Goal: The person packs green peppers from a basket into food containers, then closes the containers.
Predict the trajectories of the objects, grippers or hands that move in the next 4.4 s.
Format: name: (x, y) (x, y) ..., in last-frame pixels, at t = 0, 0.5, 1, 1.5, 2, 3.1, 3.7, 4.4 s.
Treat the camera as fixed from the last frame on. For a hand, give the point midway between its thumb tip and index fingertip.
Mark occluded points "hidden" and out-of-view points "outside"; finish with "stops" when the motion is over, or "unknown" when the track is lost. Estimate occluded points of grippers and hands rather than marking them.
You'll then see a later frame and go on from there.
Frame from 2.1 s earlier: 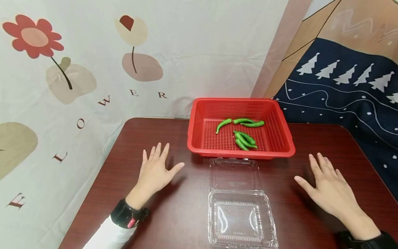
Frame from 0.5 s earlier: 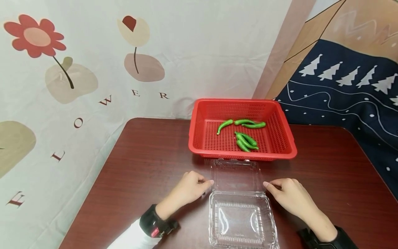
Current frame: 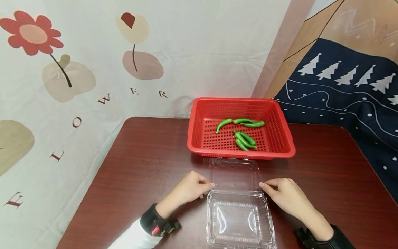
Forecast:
clear plastic clamshell container: (237, 201) (236, 202) (234, 202) (233, 202) (232, 203) (228, 200) (219, 195) (212, 189)
left hand: (213, 192) (210, 193) (209, 193) (209, 193) (206, 195) (202, 189) (193, 187) (186, 187)
right hand: (264, 190) (262, 192) (260, 192) (260, 193) (259, 196) (256, 191) (262, 176) (262, 132)

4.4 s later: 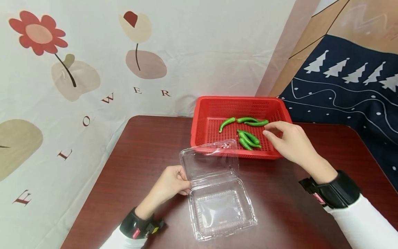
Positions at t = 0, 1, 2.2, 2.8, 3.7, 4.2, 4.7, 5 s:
pair of green peppers: (246, 141) (244, 140) (242, 141) (241, 141) (245, 131) (247, 127) (244, 135) (237, 146)
right hand: (267, 131) (246, 145) (247, 147) (246, 148) (248, 139) (249, 131) (245, 138) (237, 150)

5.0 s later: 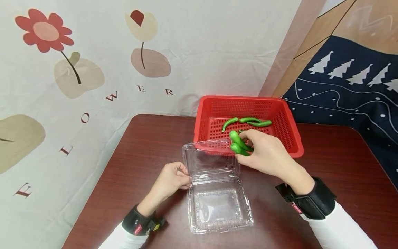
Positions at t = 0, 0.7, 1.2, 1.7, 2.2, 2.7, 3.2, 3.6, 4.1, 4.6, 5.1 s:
pair of green peppers: (239, 145) (218, 184) (212, 198) (210, 197) (211, 196) (214, 192) stops
right hand: (240, 149) (219, 188) (218, 201) (215, 196) (218, 199) (219, 195) (231, 156) (247, 124) (254, 116) (258, 128) (255, 133)

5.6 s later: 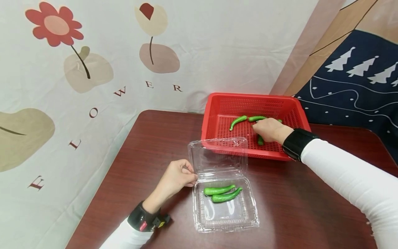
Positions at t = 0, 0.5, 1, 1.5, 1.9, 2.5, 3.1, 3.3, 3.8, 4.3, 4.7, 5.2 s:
green pepper: (261, 139) (254, 132) (257, 115) (264, 110) (260, 125) (238, 170) (221, 202) (221, 205) (220, 207) (221, 206) (226, 204) (226, 204)
right hand: (262, 137) (258, 134) (262, 121) (264, 114) (259, 128) (236, 173) (223, 207) (224, 210) (225, 211) (225, 210) (225, 207) (229, 173)

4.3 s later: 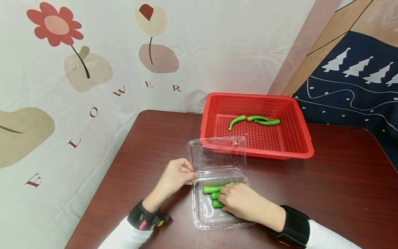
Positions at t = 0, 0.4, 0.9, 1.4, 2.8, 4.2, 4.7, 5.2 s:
green pepper: (257, 118) (257, 118) (257, 118) (257, 118) (251, 119) (252, 107) (252, 105) (254, 114)
right hand: (224, 209) (224, 205) (228, 171) (243, 120) (255, 122) (253, 111) (253, 108) (254, 117)

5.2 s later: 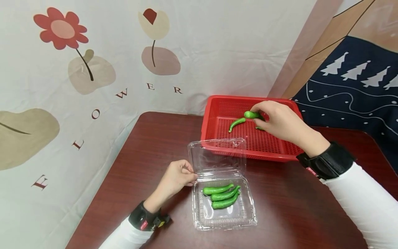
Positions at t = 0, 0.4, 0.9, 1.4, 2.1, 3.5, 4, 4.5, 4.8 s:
green pepper: (254, 116) (250, 130) (239, 152) (227, 178) (221, 209) (229, 213) stops
right hand: (254, 119) (249, 134) (238, 157) (228, 183) (225, 213) (226, 205) (236, 149) (246, 113) (251, 105)

